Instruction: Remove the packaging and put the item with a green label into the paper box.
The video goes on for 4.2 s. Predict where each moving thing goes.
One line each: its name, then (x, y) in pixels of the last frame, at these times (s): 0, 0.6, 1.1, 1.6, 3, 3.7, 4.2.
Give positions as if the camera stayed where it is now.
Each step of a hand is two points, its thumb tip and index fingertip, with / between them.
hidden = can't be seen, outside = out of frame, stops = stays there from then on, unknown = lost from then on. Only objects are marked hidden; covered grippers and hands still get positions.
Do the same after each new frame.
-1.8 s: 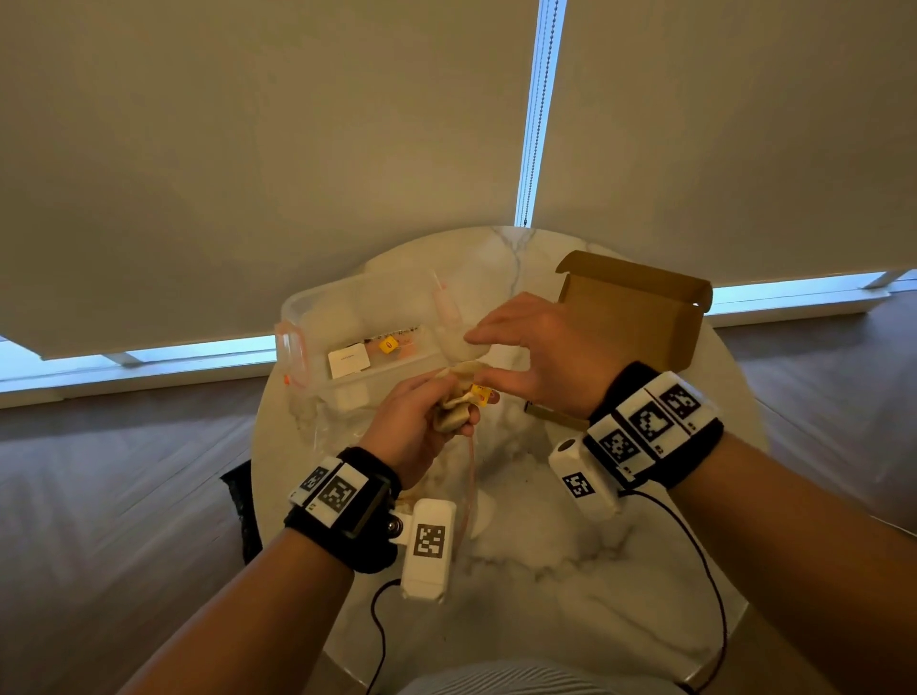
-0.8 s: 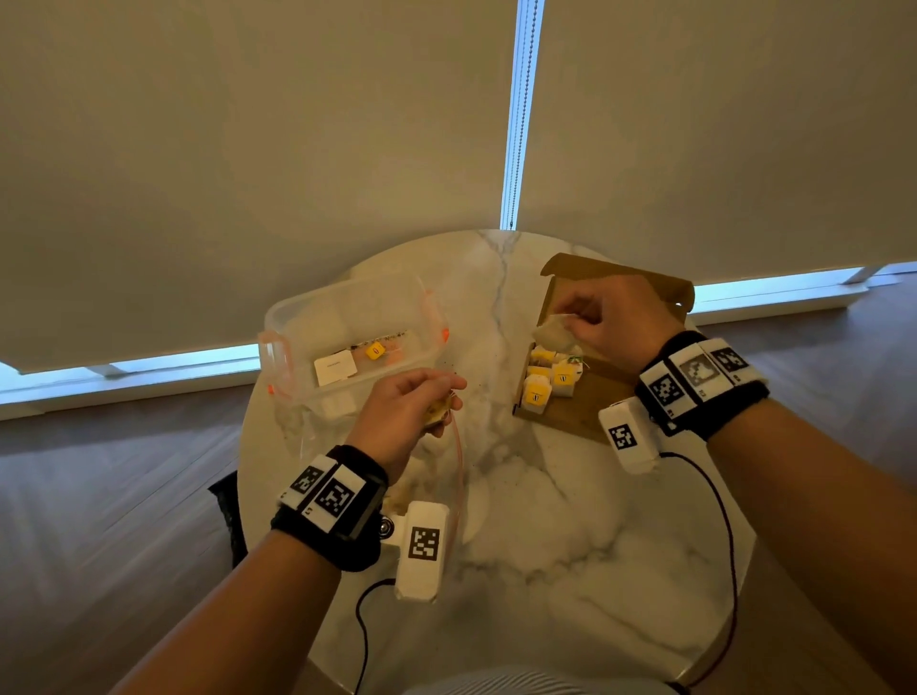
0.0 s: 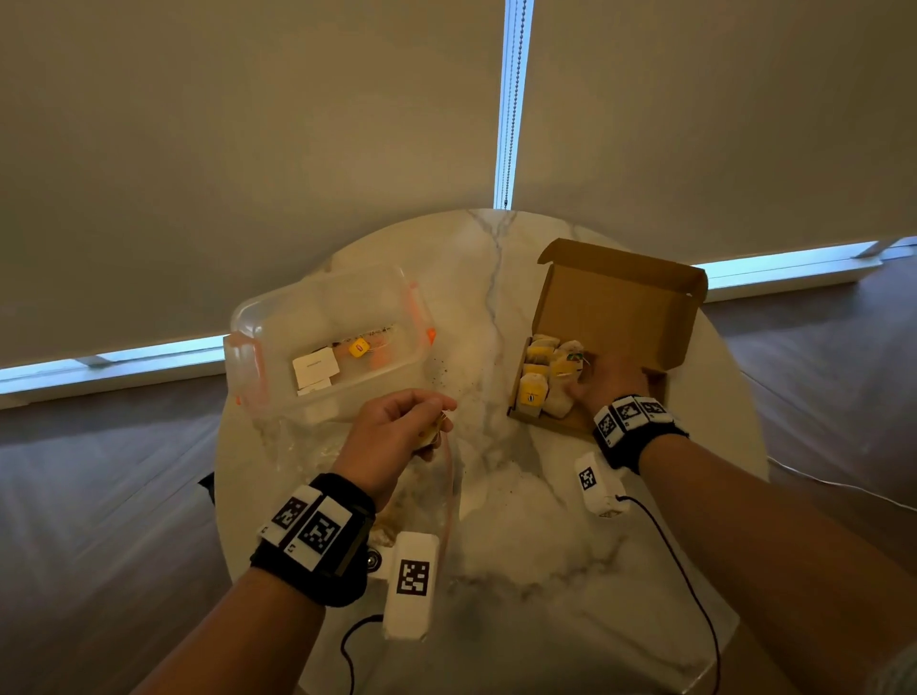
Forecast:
tea bag with yellow tag: (560, 397) (559, 399) hidden hidden (554, 458) stops
second tea bag with yellow tag: (430, 434) (428, 421) (424, 414) (423, 407) (446, 426) (448, 388) (450, 414)
left hand: (435, 402)/(453, 409) (420, 384)/(449, 389) (422, 385)/(450, 379) (399, 383)/(444, 387) (454, 419)/(435, 357) (475, 415)/(475, 403) (460, 387)/(455, 380)
right hand: (564, 382)/(589, 378) (564, 369)/(571, 370) (442, 420)/(427, 404) (460, 369)/(452, 367) (514, 350)/(511, 339) (458, 375)/(462, 343) (462, 399)/(464, 378)

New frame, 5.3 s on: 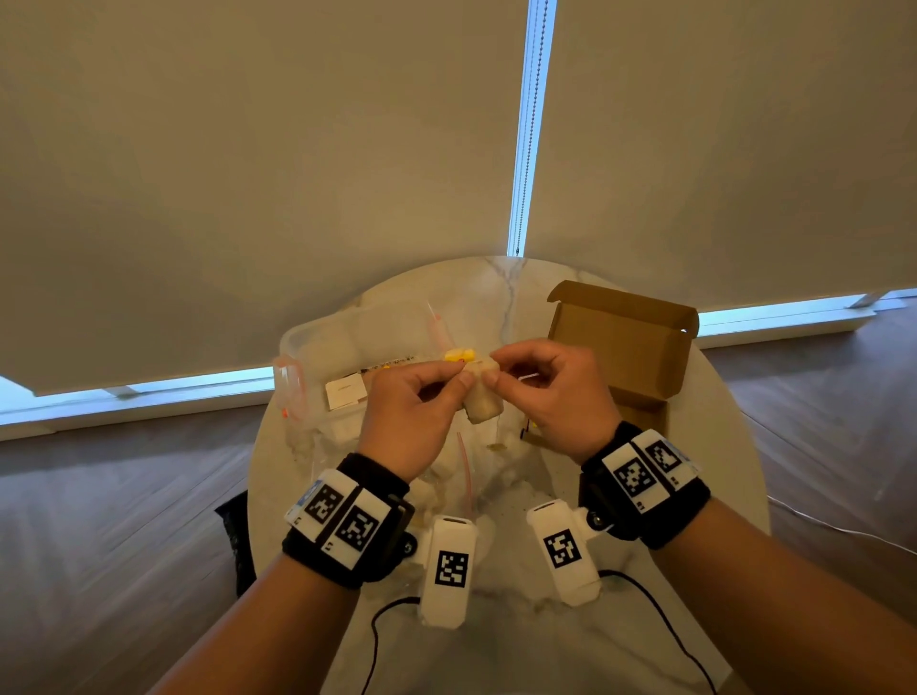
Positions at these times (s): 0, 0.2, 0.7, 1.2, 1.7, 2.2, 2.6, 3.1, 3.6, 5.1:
second tea bag with yellow tag: (481, 391) (483, 390) (499, 374) (498, 370) (499, 369) (503, 371) (509, 394) (490, 412) (493, 402) (488, 401)
left hand: (468, 371)/(474, 364) (468, 371)/(473, 362) (486, 358)/(490, 352) (485, 352)/(490, 344) (486, 354)/(491, 346) (489, 356)/(494, 349) (491, 376)/(500, 370) (483, 400)/(489, 398) (489, 392)/(494, 391) (495, 405)/(493, 378)
right hand: (490, 373)/(491, 360) (493, 375)/(498, 377) (496, 432)/(490, 427) (510, 463)/(485, 447) (521, 469)/(495, 457) (506, 456)/(499, 456) (510, 403)/(498, 411) (506, 370)/(503, 370) (501, 396)/(491, 367) (500, 393)/(496, 385)

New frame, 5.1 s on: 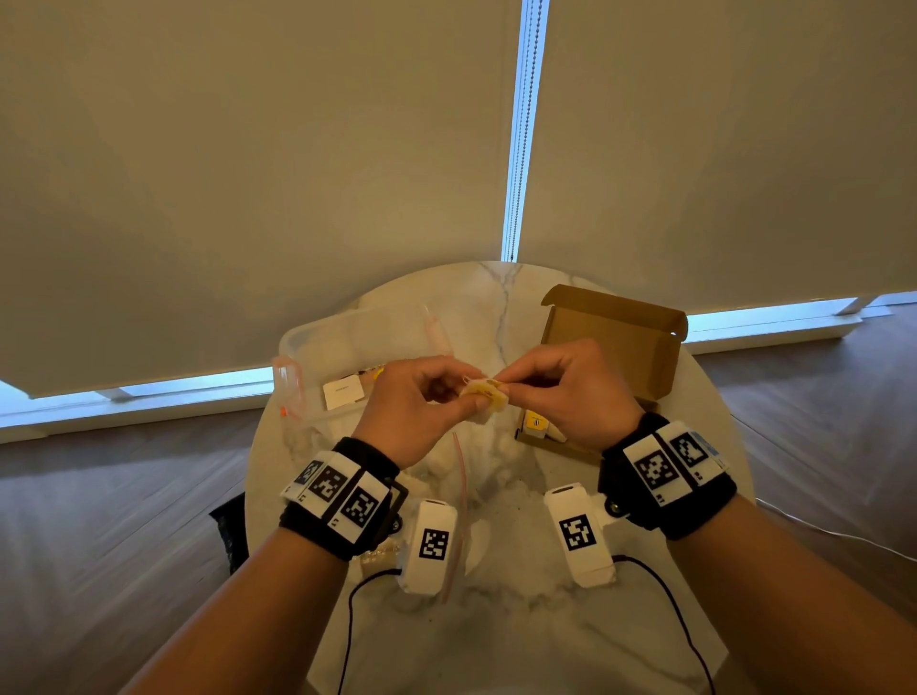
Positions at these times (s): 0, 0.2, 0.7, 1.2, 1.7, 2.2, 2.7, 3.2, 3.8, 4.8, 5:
second tea bag with yellow tag: (483, 397) (480, 393) (577, 361) (559, 414) (564, 419) (560, 429) stops
clear zip bag of tea bags: (418, 484) (418, 484) (418, 484) (418, 484) (418, 484) (418, 484) (418, 484) (369, 527) (360, 517) (361, 537) (380, 567)
left hand: (490, 401)/(488, 375) (483, 389)/(478, 384) (478, 386)/(479, 374) (461, 397)/(467, 389) (459, 403)/(466, 395) (457, 410)/(464, 403) (478, 501)/(481, 474) (407, 521)/(413, 496) (389, 514)/(399, 496) (422, 534)/(413, 511) (463, 502)/(438, 465)
right hand: (495, 389)/(491, 381) (499, 385)/(489, 378) (588, 358)/(586, 351) (564, 421)/(564, 420) (568, 434)/(575, 432) (569, 414)/(568, 411) (557, 453)/(550, 448) (464, 517)/(456, 509) (415, 545)/(411, 531) (463, 500)/(456, 491) (469, 486)/(461, 479)

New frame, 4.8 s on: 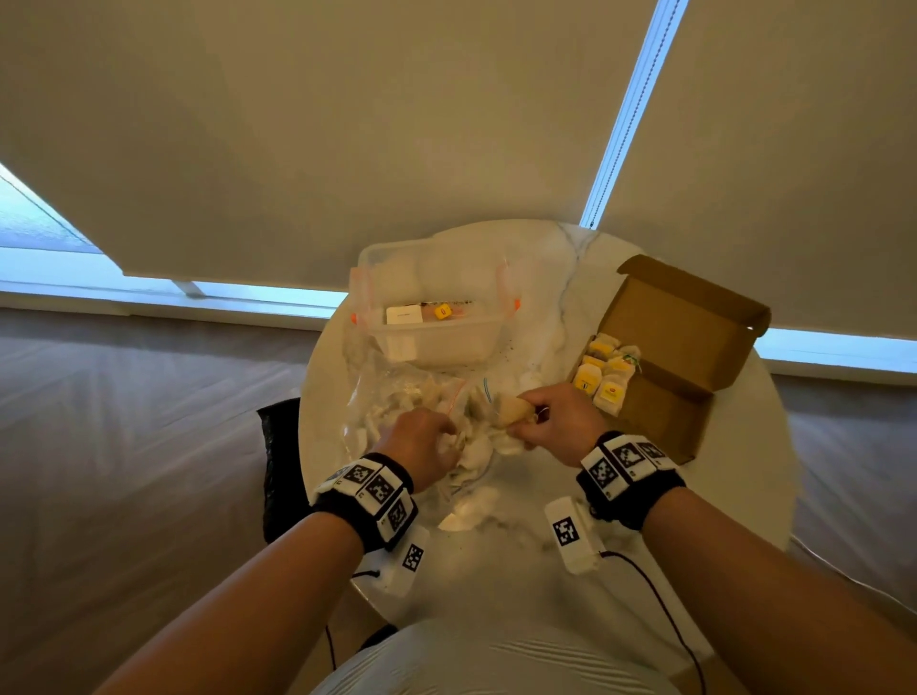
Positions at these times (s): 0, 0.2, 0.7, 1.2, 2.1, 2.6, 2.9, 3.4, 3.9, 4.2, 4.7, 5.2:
tea bag with green tag: (510, 410) (520, 393) (534, 371) (536, 369) (558, 353) (541, 351) (536, 346) (563, 318) (605, 306) (603, 309) (606, 306) (612, 304)
tea bag with red-marked tag: hidden hidden hidden hidden (500, 342) (511, 349) (508, 346) (511, 344) (495, 326) (479, 314) (474, 327) (480, 326)
plain white tea bag: hidden hidden hidden hidden (512, 370) (529, 387) (531, 382) (527, 378) (512, 360) (497, 362) (490, 365) (555, 426)
clear zip bag of tea bags: (427, 423) (501, 389) stops
left hand: (463, 454)/(456, 434) (515, 426)/(494, 392) (557, 379)/(554, 375) (540, 351)/(551, 359) (507, 334)/(519, 338) (534, 352)/(557, 344) (536, 349)/(551, 352) (524, 344)/(542, 348) (506, 325)/(524, 329) (496, 310)/(514, 320) (491, 322)/(505, 335) (494, 324)/(507, 337)
right hand: (508, 431)/(503, 421) (521, 416)/(514, 407) (529, 390)/(529, 394) (552, 365)/(564, 331) (579, 338)/(573, 334) (563, 331)/(567, 329) (546, 331)/(539, 326) (584, 303)/(577, 308) (628, 288)/(619, 290) (628, 292)/(617, 295) (631, 291)/(622, 294) (639, 286)/(629, 288)

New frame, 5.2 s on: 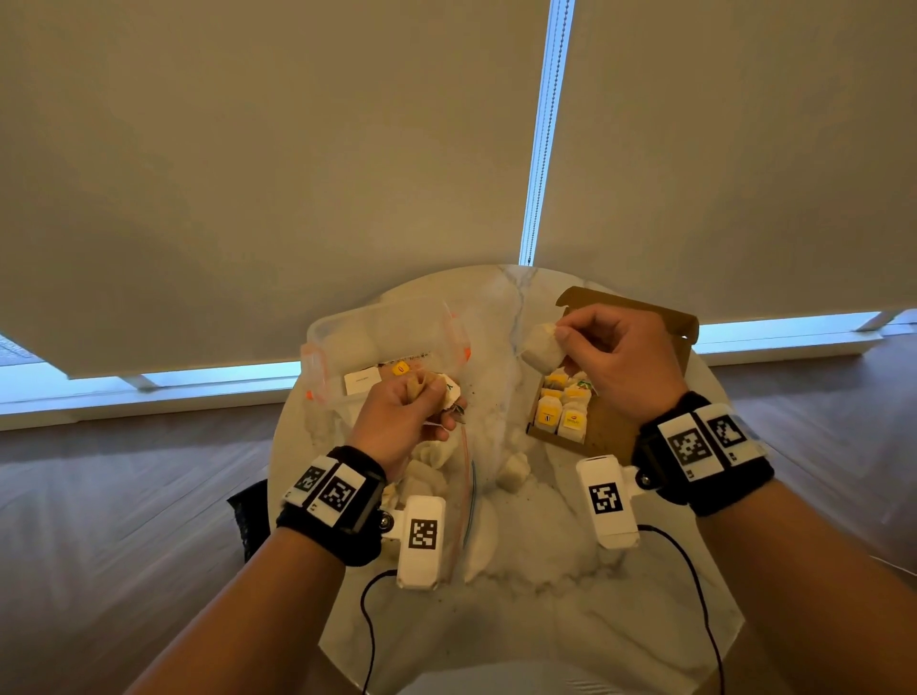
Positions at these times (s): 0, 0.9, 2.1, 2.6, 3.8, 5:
tea bag with green tag: (542, 348) (523, 373) (494, 350) (485, 340) (497, 404) (471, 397)
tea bag with red-marked tag: (427, 387) (429, 381) (431, 347) (427, 340) (445, 397) (426, 395)
left hand: (440, 383)/(455, 392) (439, 344)/(444, 360) (473, 335)/(480, 339) (463, 326)/(469, 330) (480, 384)/(483, 393) (468, 389)/(461, 390)
right hand: (561, 328)/(553, 332) (533, 354)/(522, 355) (472, 437)/(470, 442) (496, 445)/(487, 435) (499, 348)/(492, 344) (526, 459)/(534, 461)

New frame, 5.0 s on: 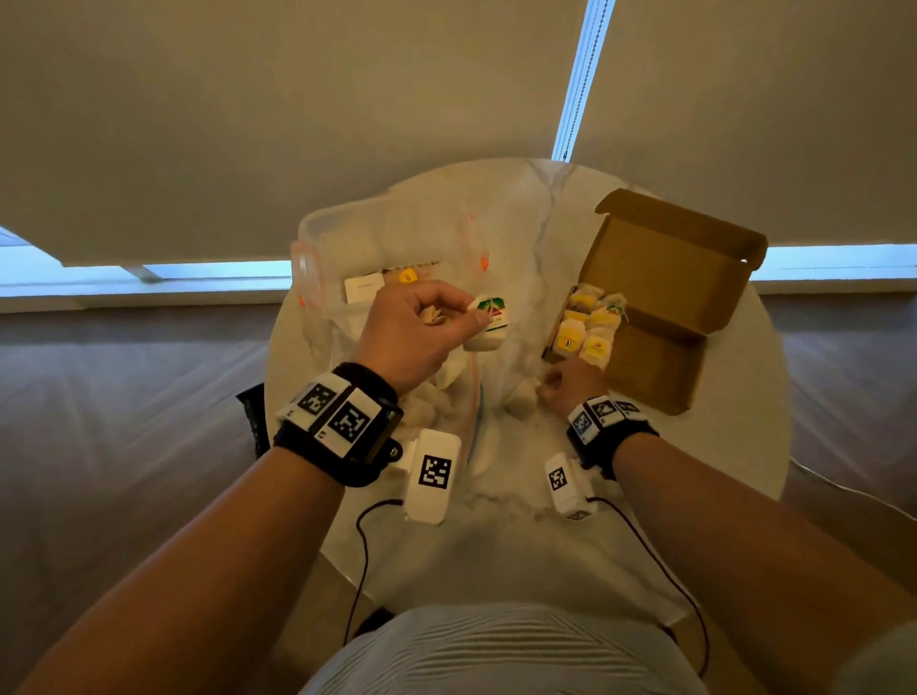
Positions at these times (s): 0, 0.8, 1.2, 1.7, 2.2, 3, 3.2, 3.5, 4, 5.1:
tea bag with green tag: (486, 322) (522, 348) (575, 316) (633, 329) (634, 319) stops
tea bag with red-marked tag: (431, 314) (469, 332) (465, 323) (459, 327) (466, 336) (471, 332) (463, 330) (460, 327) (444, 320) (412, 344)
left hand: (482, 310)/(474, 311) (517, 344)/(513, 342) (521, 337)/(504, 336) (512, 345)/(492, 336) (513, 348)/(495, 339) (469, 343)/(478, 306) (465, 338)/(471, 306) (472, 329)/(474, 312) (453, 339)/(450, 311) (408, 324)/(412, 324)
right hand: (539, 387)/(547, 389) (531, 331)/(519, 322) (581, 306)/(578, 299) (637, 317)/(643, 311) (638, 313)/(644, 307) (490, 321)/(494, 322) (476, 335)/(482, 325) (477, 329)/(476, 319) (457, 319)/(476, 304) (458, 342)/(455, 341)

